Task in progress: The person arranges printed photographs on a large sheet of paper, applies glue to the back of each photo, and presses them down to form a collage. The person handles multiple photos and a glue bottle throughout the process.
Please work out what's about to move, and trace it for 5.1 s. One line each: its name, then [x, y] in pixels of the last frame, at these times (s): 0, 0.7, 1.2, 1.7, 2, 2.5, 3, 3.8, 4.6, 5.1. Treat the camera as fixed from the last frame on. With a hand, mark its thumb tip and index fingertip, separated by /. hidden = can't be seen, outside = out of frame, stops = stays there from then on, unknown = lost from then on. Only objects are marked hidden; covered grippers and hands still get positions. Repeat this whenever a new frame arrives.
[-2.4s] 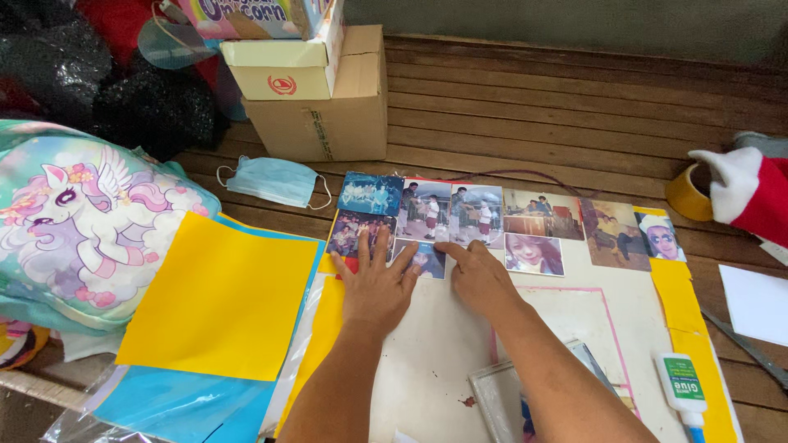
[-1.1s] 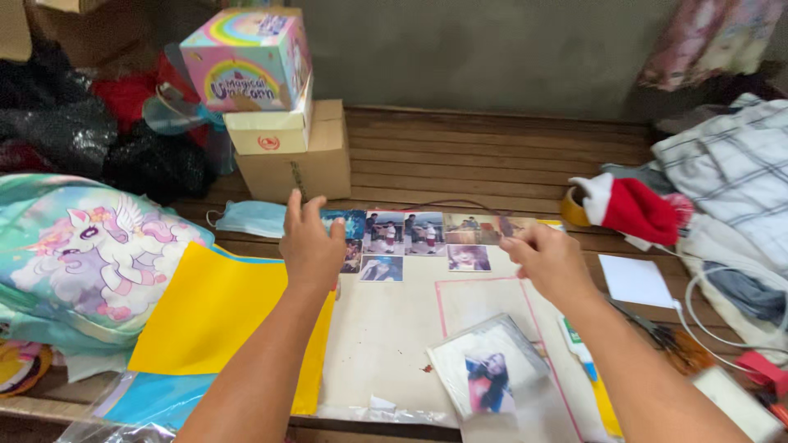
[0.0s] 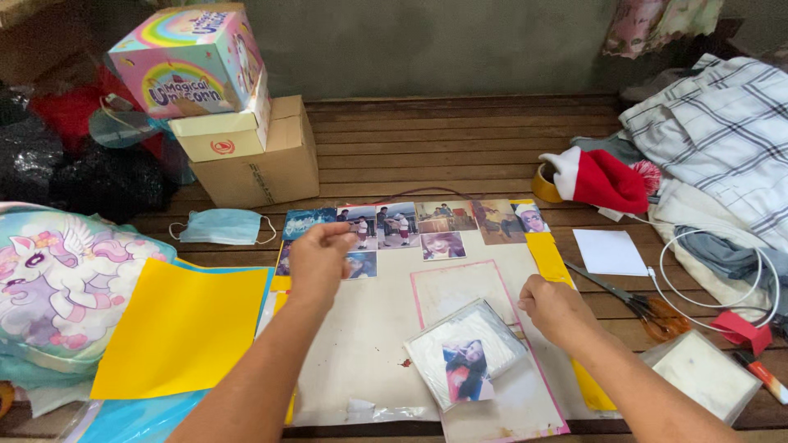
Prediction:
small portrait photo of a long-haired woman: [468, 370] [467, 372] [473, 355] [446, 301] [441, 294] [437, 288] [443, 287] [467, 312] [521, 304] [525, 289]
left hand: [354, 239]/[349, 231] [355, 240]/[345, 219] [393, 264]/[391, 251] [420, 287]/[423, 278] [415, 280]/[420, 270] [409, 277]/[414, 267] [409, 276]/[414, 272] [443, 290]/[449, 286] [473, 404]/[464, 305] [441, 331]/[441, 301]
right hand: [524, 302]/[528, 300] [475, 369]/[504, 374] [493, 356]/[496, 336] [474, 307]/[466, 297] [468, 297]/[462, 289] [475, 299]/[467, 299] [474, 293]/[472, 302] [468, 345]/[466, 266] [513, 325]/[536, 274] [508, 298]/[534, 278]

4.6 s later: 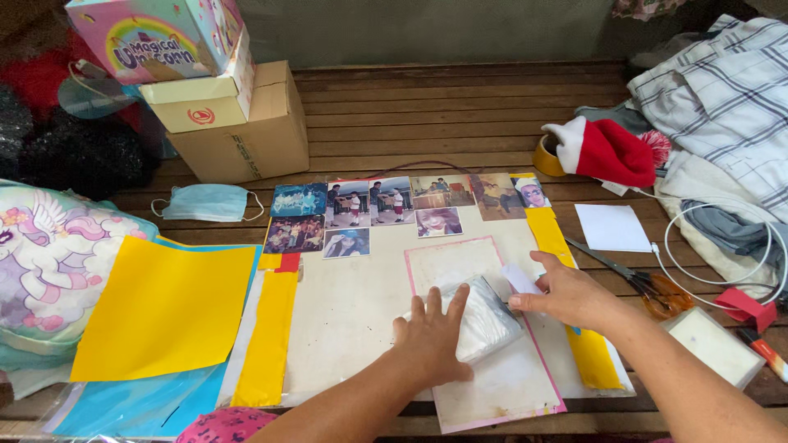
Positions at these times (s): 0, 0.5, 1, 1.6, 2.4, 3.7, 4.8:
small portrait photo of a long-haired woman: [521, 283] [525, 268] [503, 275] [522, 257] [492, 313] stops
clear plastic photo album sleeves: [470, 322] [466, 325] [470, 325] [466, 287] [433, 238] [449, 229] [447, 235]
left hand: [470, 384]/[462, 284] [438, 311]/[438, 280] [488, 408]/[455, 312] [438, 314]/[441, 293] [412, 238]/[418, 235] [400, 237]/[403, 231] [402, 251]/[403, 239]
right hand: [512, 305]/[537, 253] [508, 277]/[535, 256] [490, 289]/[526, 261] [519, 233]/[516, 241] [473, 260]/[453, 246] [500, 234]/[492, 217] [482, 264]/[496, 204]

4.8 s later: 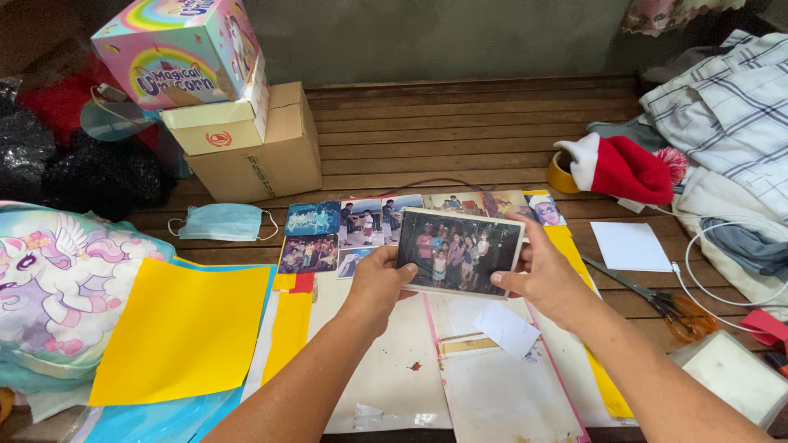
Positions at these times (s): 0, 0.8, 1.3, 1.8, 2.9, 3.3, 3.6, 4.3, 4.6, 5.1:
clear plastic photo album sleeves: [459, 252] [460, 252] [461, 255] [478, 270] [455, 265] [453, 268] [458, 268] [461, 262] stops
large dark group photo: [459, 253] [460, 252] [461, 256] [478, 270] [455, 265] [453, 268] [458, 268] [460, 264] stops
left hand: [413, 267]/[415, 254] [401, 258]/[396, 237] [414, 274]/[405, 239] [432, 297]/[420, 256] [412, 285]/[399, 252] [406, 276]/[396, 257] [410, 274]/[404, 262] [403, 250]/[415, 259] [401, 251]/[410, 261] [399, 253]/[406, 252]
right hand: [495, 280]/[507, 219] [496, 275]/[513, 213] [498, 277]/[517, 209] [516, 291]/[513, 232] [491, 284]/[489, 229] [489, 288]/[489, 229] [497, 284]/[497, 230] [497, 278]/[505, 227] [494, 277]/[503, 220] [493, 277]/[505, 219]

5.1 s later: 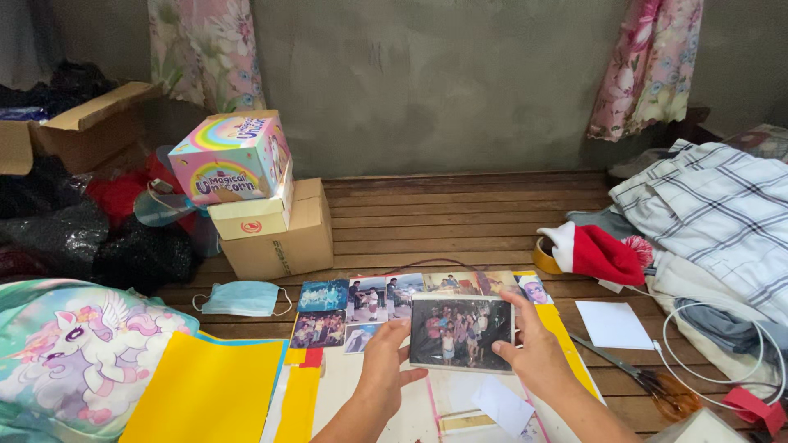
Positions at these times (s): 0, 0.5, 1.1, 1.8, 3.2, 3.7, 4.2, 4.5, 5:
left hand: [407, 325]/[413, 324] [408, 324]/[417, 326] [414, 326]/[421, 335] [410, 324]/[420, 327] [419, 334]/[425, 339] stops
right hand: [495, 349]/[502, 294] [495, 349]/[505, 294] [498, 351]/[506, 296] [495, 351]/[504, 297] [495, 350]/[504, 291] [493, 342]/[510, 297] [495, 340]/[512, 304] [494, 332]/[505, 321] [503, 323]/[519, 338]

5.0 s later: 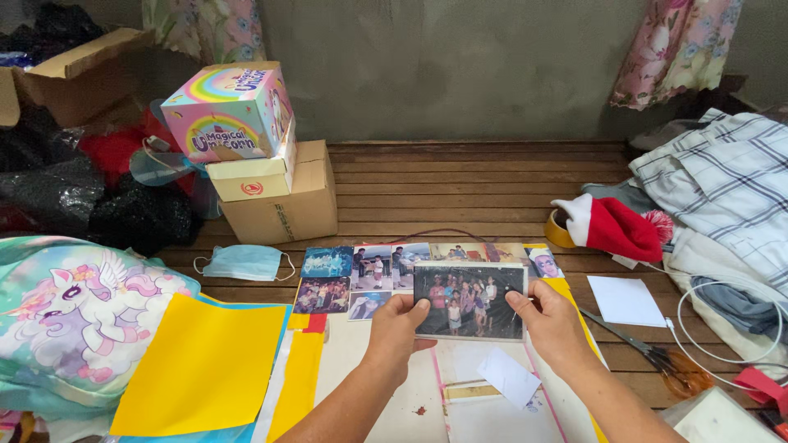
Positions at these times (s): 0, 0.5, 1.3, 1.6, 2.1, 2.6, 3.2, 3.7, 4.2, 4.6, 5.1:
clear plastic photo album sleeves: [469, 300] [470, 301] [474, 301] [474, 300] [472, 301] [471, 299] [471, 299] [476, 305] [472, 311] [473, 309] [483, 310]
large dark group photo: [468, 302] [469, 302] [472, 302] [473, 302] [472, 303] [471, 302] [471, 304] [477, 307] [471, 312] [457, 308] [445, 307]
left hand: [425, 302]/[427, 305] [410, 296]/[423, 297] [411, 297]/[426, 299] [413, 296]/[427, 301] [411, 296]/[424, 303] [413, 297]/[419, 304] [412, 297]/[418, 302] [420, 301]/[424, 306] [428, 313]/[413, 312] [414, 302]/[406, 302] [402, 300]/[397, 297]
right hand: [510, 295]/[525, 311] [512, 295]/[517, 302] [514, 295]/[516, 303] [507, 300]/[506, 292] [505, 305]/[528, 314] [495, 308]/[504, 297] [497, 309]/[503, 296] [512, 307]/[506, 304] [509, 302]/[499, 304] [520, 290]/[513, 299] [528, 292]/[518, 298]

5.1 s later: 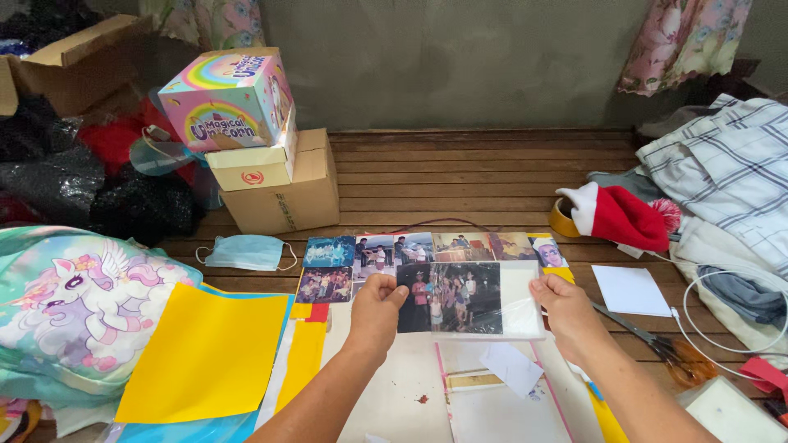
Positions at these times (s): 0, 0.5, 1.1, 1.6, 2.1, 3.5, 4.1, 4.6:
clear plastic photo album sleeves: [488, 300] [489, 300] [552, 336] [522, 400] stops
large dark group photo: [449, 298] [447, 297] [409, 275] [426, 277] [438, 280] stops
left hand: [406, 291]/[400, 287] [401, 290]/[399, 286] [368, 268]/[363, 262] [379, 271]/[374, 264] [389, 275]/[386, 268] stops
right hand: [533, 283]/[523, 289] [534, 282]/[524, 289] [591, 304]/[583, 314] [535, 340]/[536, 323] [497, 297]/[494, 300] stops

